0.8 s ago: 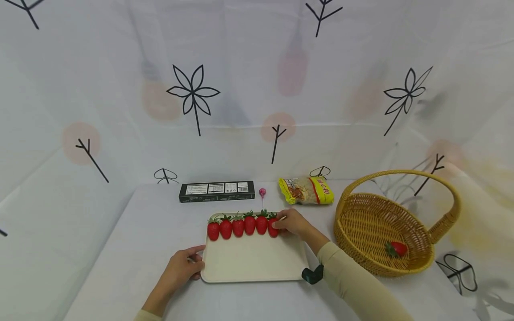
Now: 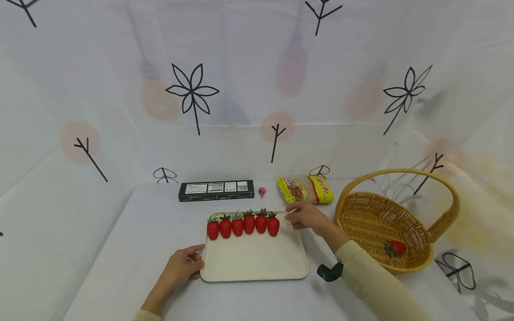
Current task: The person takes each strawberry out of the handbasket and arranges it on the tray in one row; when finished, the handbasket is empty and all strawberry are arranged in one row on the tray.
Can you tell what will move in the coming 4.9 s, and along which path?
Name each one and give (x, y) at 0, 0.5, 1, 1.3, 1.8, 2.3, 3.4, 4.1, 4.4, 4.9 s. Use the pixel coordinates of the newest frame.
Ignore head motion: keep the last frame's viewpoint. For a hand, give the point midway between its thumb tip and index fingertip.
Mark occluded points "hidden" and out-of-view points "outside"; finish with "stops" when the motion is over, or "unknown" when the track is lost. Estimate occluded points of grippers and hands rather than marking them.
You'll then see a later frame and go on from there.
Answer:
red strawberry with green leaves: (397, 248) (397, 248) (397, 248) (397, 248) (397, 248) (397, 248) (397, 248) (396, 250) (397, 258) (398, 259)
right hand: (293, 215) (314, 206) (361, 201) (381, 199) (382, 198) (386, 209) (395, 237) (400, 249) (402, 253) (401, 254)

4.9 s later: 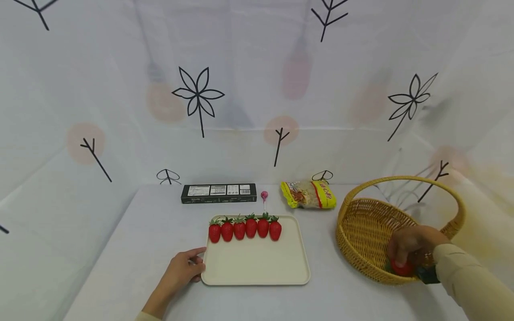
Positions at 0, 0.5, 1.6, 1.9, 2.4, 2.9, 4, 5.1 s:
red strawberry with green leaves: (402, 267) (390, 250) (354, 220) (329, 219) (300, 219) (292, 223) (288, 229) (287, 229)
right hand: (404, 261) (394, 245) (362, 215) (338, 213) (307, 214) (299, 219) (297, 226) (281, 245)

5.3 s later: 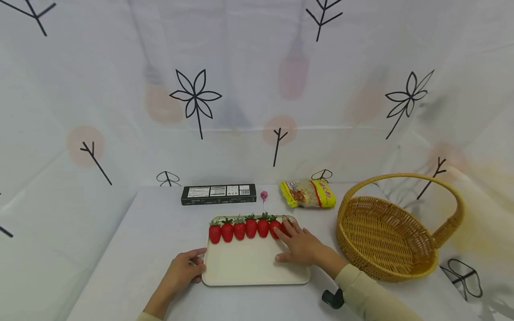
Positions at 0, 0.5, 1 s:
right hand: (281, 245) (246, 246) unknown

